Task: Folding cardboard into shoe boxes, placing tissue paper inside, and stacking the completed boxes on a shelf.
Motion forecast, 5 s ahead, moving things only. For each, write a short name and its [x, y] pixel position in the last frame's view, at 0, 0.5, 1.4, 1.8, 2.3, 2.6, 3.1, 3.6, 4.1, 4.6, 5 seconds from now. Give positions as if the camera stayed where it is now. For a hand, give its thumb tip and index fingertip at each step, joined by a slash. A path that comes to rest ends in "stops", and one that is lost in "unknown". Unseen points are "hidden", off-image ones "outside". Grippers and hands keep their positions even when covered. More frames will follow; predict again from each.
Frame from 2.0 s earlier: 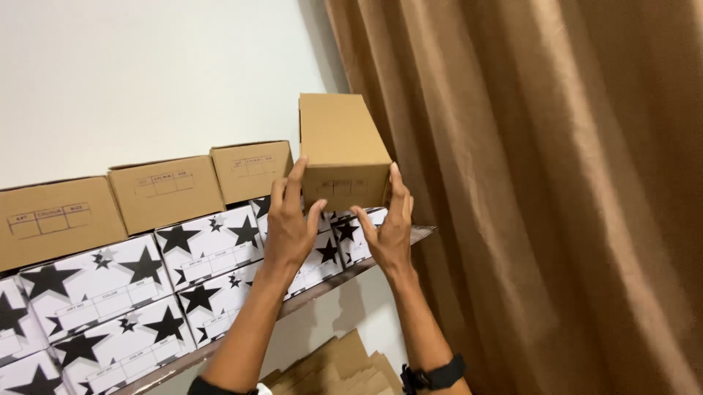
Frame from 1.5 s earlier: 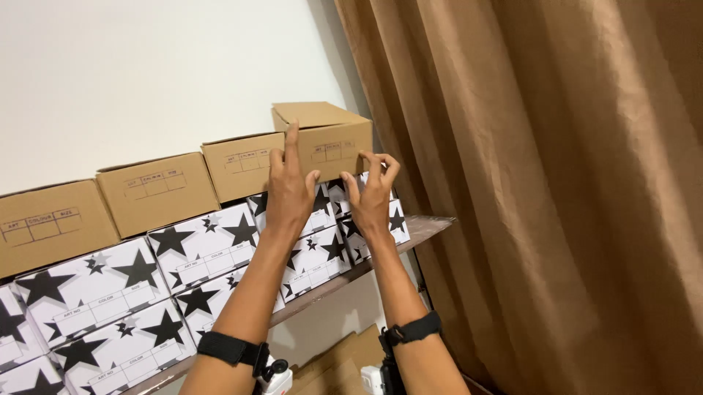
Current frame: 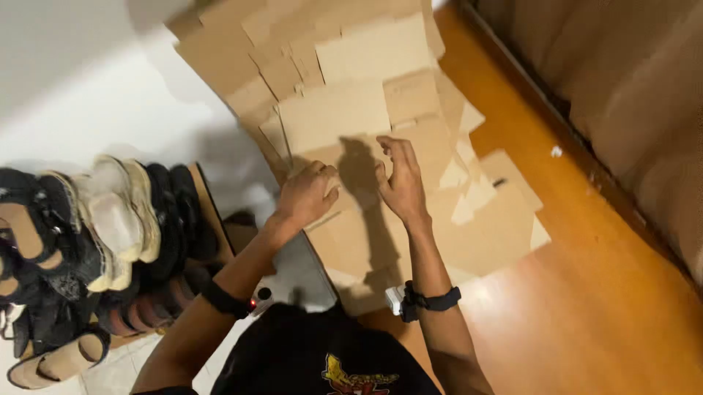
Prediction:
brown cardboard shoe box: [368, 154] [368, 154] [333, 131] [357, 157] [437, 312] outside outside outside outside stops
left hand: [336, 196]/[332, 180] [319, 240]/[316, 209] [314, 199]/[317, 175] [334, 166]/[345, 161] [441, 292]/[456, 297] outside outside outside/[472, 390] [446, 355]/[445, 340] outside/[452, 359] outside/[461, 376]
right hand: [380, 164]/[380, 139] [363, 229]/[376, 220] [373, 189]/[372, 191] [388, 211]/[392, 225] [373, 329]/[423, 326] outside outside outside outside outside/[527, 391] outside/[532, 383]

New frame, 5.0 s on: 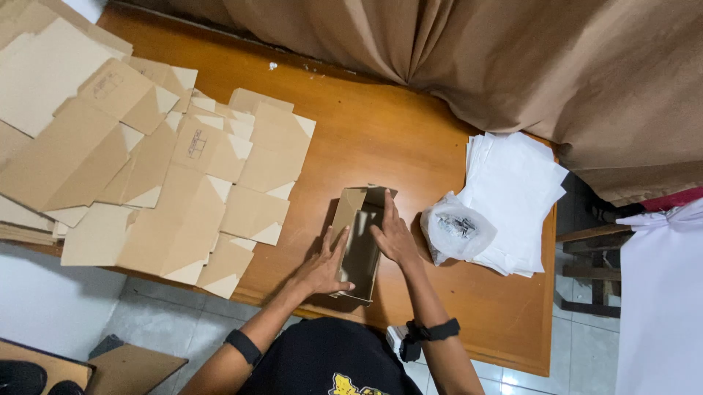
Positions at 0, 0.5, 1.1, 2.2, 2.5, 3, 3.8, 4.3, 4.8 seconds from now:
brown cardboard shoe box: [358, 242] [359, 244] [359, 247] [353, 243] [352, 242] [355, 244] [350, 260] stops
left hand: [353, 294]/[345, 230] [357, 303]/[349, 229] [352, 299]/[350, 232] [350, 258]/[342, 213] [349, 257]/[339, 213] [351, 259]/[343, 216] [353, 252]/[335, 221] [353, 250]/[336, 218] [352, 246]/[332, 219]
right hand: [374, 228]/[392, 192] [352, 237]/[377, 198] [366, 238]/[389, 208] [356, 274]/[358, 267] [358, 271]/[362, 264] [356, 271]/[367, 253] [368, 229]/[359, 217] [365, 245]/[358, 234] [379, 241]/[385, 227]

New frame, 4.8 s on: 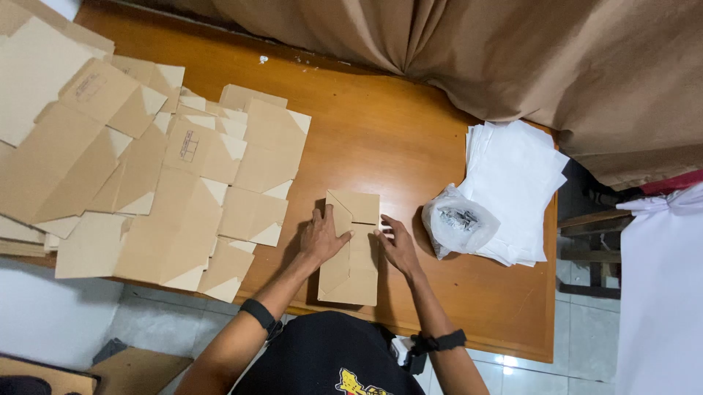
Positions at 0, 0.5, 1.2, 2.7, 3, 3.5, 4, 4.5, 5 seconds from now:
brown cardboard shoe box: [350, 248] [349, 245] [373, 215] [381, 208] [419, 216] [444, 157] stops
white tissue paper sheet: [514, 191] [514, 191] [514, 191] [514, 191] [514, 191] [514, 191] [585, 107] [629, 114] [582, 169]
left hand: [350, 235]/[328, 208] [377, 197]/[360, 179] [331, 199]/[314, 178] [318, 240]/[303, 218] [386, 247]/[380, 228] [494, 226]/[486, 215] [500, 187]/[500, 169] [526, 174]/[521, 165] [468, 189]/[463, 182]
right hand: [377, 230]/[382, 215] [375, 261]/[363, 291] [384, 243]/[406, 220] [396, 253]/[416, 234] [427, 259]/[442, 244] [503, 227]/[509, 218] [523, 184]/[523, 167] [539, 179]/[536, 178] [498, 220]/[498, 203]

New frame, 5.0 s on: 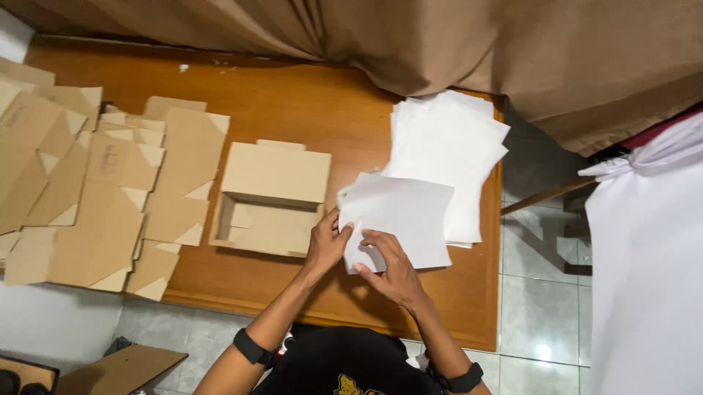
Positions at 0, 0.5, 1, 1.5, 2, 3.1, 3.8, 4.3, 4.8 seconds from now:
white tissue paper sheet: [395, 223] [246, 256] [263, 259] [242, 263] [271, 265] [293, 269] [253, 253] stops
plastic bag of small packets: [342, 238] [342, 238] [342, 238] [342, 238] [342, 238] [342, 238] [341, 240] [351, 215] [343, 212]
left hand: [351, 224]/[351, 216] [226, 243]/[226, 238] [232, 251]/[228, 251] [248, 263]/[247, 249] [254, 280]/[270, 243] [267, 269]/[282, 249] [317, 269]/[322, 258] [343, 246]/[347, 220] [346, 240]/[347, 217]
right hand: [357, 266]/[362, 246] [337, 262]/[366, 247] [353, 260]/[365, 256] [306, 266]/[307, 245] [316, 274]/[310, 242] [327, 272]/[321, 248] [348, 264]/[348, 253] [366, 228]/[366, 217] [360, 226]/[359, 220]

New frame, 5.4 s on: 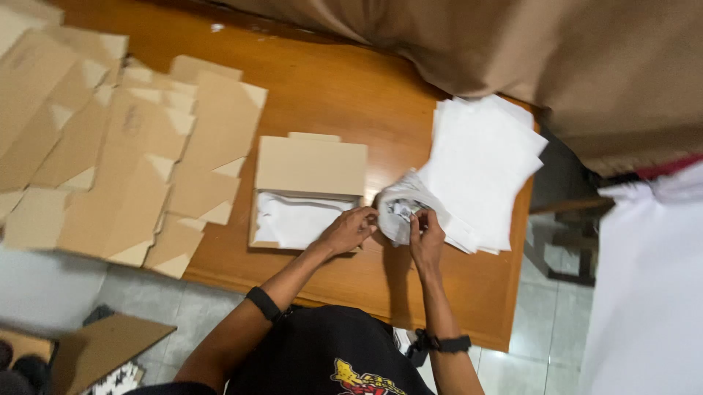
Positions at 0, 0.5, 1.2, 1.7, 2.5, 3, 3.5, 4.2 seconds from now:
brown cardboard shoe box: [310, 192] [310, 192] [347, 227] [341, 238] [340, 225] [343, 228] [335, 213] [321, 249]
small silica gel packet: [417, 218] [371, 219] hidden hidden hidden hidden hidden hidden
left hand: [374, 228]/[377, 213] [348, 221]/[349, 209] [307, 195]/[302, 185] [309, 226]/[298, 200] [321, 244]/[310, 202] [307, 227]/[308, 197] [322, 227]/[299, 201] [321, 257]/[314, 226]
right hand: [416, 215]/[419, 213] [371, 228]/[365, 215] [425, 206]/[418, 207] [395, 232]/[412, 218] [350, 247]/[357, 226] [366, 249]/[359, 226] [367, 241]/[375, 216] [355, 272]/[379, 227]

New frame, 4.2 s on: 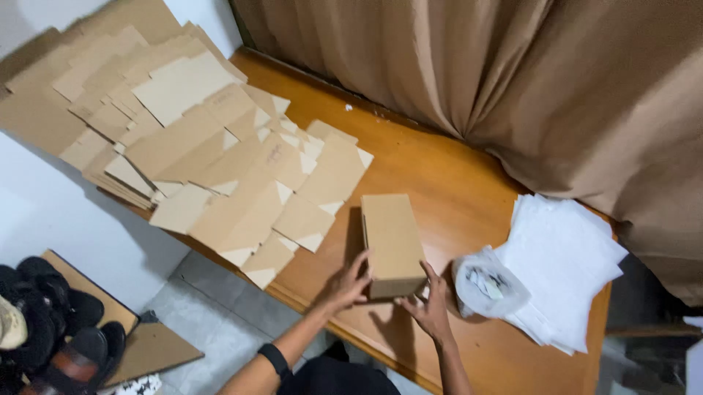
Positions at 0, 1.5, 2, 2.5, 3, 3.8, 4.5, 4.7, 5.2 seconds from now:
brown cardboard shoe box: [392, 244] outside hidden hidden hidden hidden hidden hidden hidden
left hand: [373, 271]/[370, 248] outside unknown
right hand: [396, 298]/[423, 261] outside unknown

